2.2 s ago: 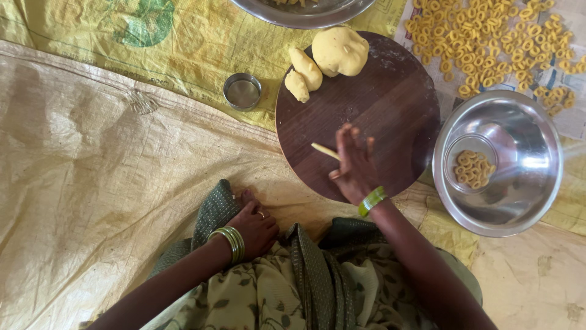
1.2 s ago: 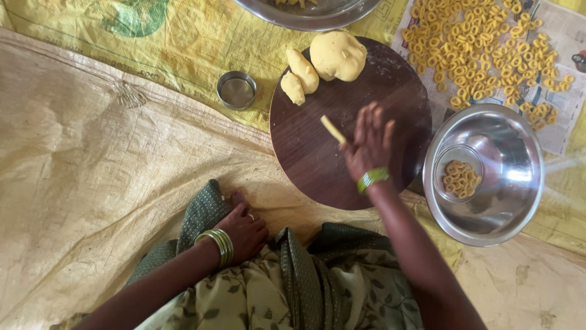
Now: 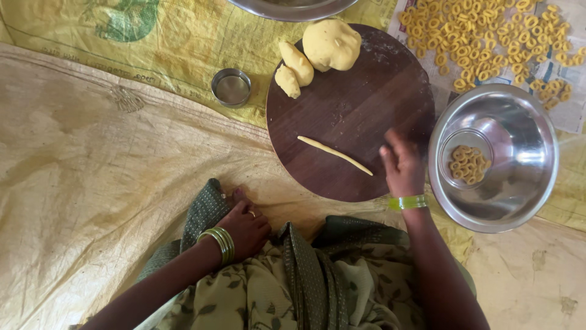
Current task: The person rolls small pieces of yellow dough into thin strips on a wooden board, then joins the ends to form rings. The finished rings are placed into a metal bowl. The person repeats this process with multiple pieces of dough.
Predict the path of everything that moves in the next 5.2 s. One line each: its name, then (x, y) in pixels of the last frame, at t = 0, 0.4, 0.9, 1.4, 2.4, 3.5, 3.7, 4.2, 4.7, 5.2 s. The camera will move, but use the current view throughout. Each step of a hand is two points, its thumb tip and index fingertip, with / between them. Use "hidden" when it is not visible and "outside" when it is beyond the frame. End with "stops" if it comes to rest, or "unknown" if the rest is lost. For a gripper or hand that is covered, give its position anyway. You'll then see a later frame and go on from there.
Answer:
thin yellow dough strip: (336, 153) (337, 153) (344, 155) (342, 160) (343, 150) (344, 149) (345, 149) (343, 149) (334, 125) (341, 136)
right hand: (376, 148)/(385, 132) (366, 167)/(373, 161) (308, 145)/(335, 111) (296, 148)/(320, 112) (298, 139)/(319, 99) (300, 144)/(321, 106) (294, 154)/(314, 113) (298, 147)/(317, 105) (321, 128)/(336, 85) (346, 154)/(354, 146)

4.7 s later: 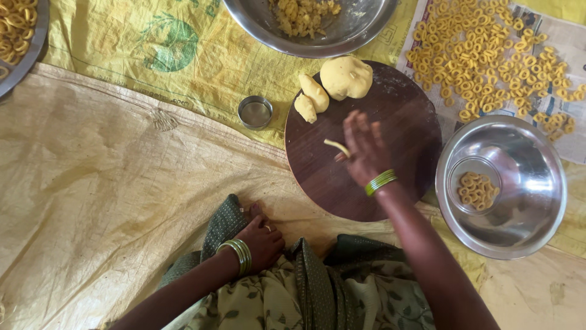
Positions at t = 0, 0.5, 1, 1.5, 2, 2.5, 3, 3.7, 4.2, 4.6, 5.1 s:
thin yellow dough strip: (348, 153) (355, 163) (346, 209) (364, 203) (364, 178) (353, 173) (347, 177) (338, 182) (340, 184) (354, 177) (356, 169)
curved yellow dough strip: hidden hidden hidden (343, 207) (331, 156) stops
left hand: (280, 256)/(276, 246) (279, 257)/(275, 245) (332, 216)/(345, 187) (336, 197)/(335, 187) (291, 195)/(298, 185) (273, 240)/(275, 231) (274, 238)/(276, 232) (273, 235)/(273, 230) stops
right hand: (336, 155)/(351, 117) (359, 180)/(367, 173) (352, 204)/(347, 196) (366, 198)/(367, 191) (386, 186)/(392, 174) (386, 189)/(386, 181) (356, 157)/(351, 142) (326, 202)/(341, 168) (327, 228)/(350, 195) (358, 185)/(392, 162) (335, 186)/(367, 156)

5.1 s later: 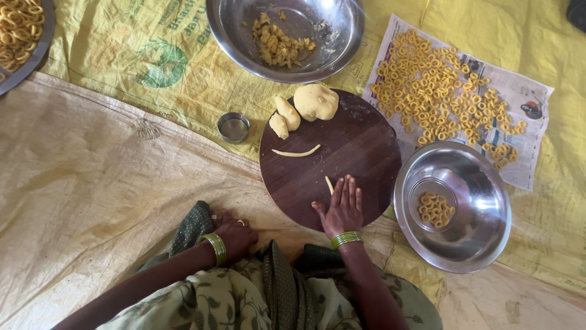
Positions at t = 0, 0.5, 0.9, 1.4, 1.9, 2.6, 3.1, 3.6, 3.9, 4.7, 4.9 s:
right hand: (311, 202)/(341, 176) (324, 191)/(350, 169) (303, 200)/(327, 175) (289, 207)/(311, 177) (285, 207)/(307, 176) (311, 193)/(335, 169) (301, 206)/(325, 180) (305, 206)/(329, 181) (312, 208)/(339, 182) (315, 213)/(342, 188) (324, 211)/(351, 189)

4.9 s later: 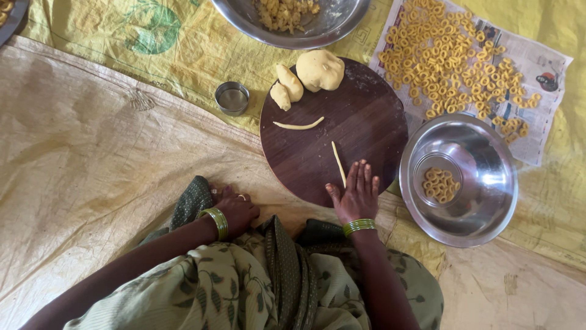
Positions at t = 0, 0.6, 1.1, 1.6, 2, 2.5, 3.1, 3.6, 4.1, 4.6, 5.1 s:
thin yellow dough strip: (340, 165) (327, 162) (323, 162) (325, 164) (330, 164) (324, 167) (339, 171) (341, 168) (312, 149) (317, 157) (315, 165)
right hand: (327, 186)/(356, 162) (304, 198)/(330, 168) (300, 199)/(326, 169) (301, 205)/(329, 178) (308, 203)/(334, 179) (303, 209)/(329, 185) (321, 203)/(352, 186) (351, 187)/(355, 186) (334, 156)/(337, 149) (321, 188)/(341, 159) (320, 210)/(334, 175)

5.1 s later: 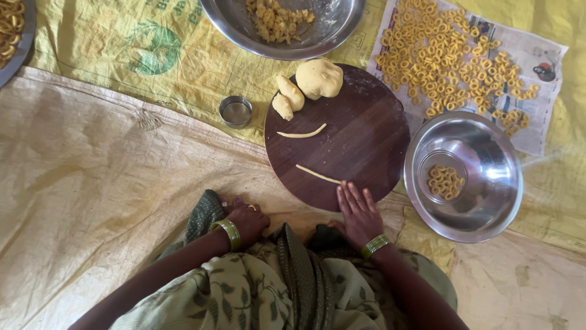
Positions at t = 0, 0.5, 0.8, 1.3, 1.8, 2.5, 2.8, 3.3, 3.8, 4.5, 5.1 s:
thin yellow dough strip: (321, 176) (325, 178) (330, 168) (330, 170) (330, 179) (336, 168) (329, 178) (329, 170) (324, 167) (325, 173) (329, 177)
right hand: (328, 221)/(340, 185) (333, 223)/(345, 187) (342, 200)/(357, 167) (341, 207)/(356, 176) (347, 212)/(366, 181) (344, 195)/(366, 168) (340, 219)/(355, 186) (320, 190)/(333, 158) (318, 197)/(330, 162) (309, 200)/(321, 166) (297, 205)/(310, 169)

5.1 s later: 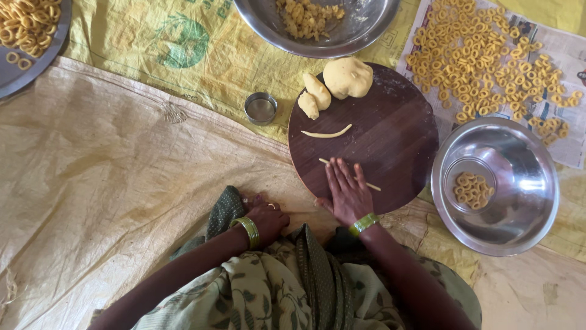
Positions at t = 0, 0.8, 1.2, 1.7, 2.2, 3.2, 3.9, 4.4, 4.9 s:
thin yellow dough strip: (350, 175) (353, 166) (343, 174) (354, 180) (326, 174) (326, 180) stops
left hand: (281, 230)/(282, 228) (282, 230)/(283, 227) (282, 228)/(283, 225) (280, 228)/(283, 225) (321, 175)/(330, 181) (326, 187)/(325, 177) (322, 190)/(324, 181) stops
right hand: (317, 202)/(330, 166) (313, 179)/(328, 144) (337, 182)/(349, 158) (314, 164)/(318, 159) (346, 172)/(348, 165) (332, 195)/(329, 191) (327, 198)/(325, 194) stops

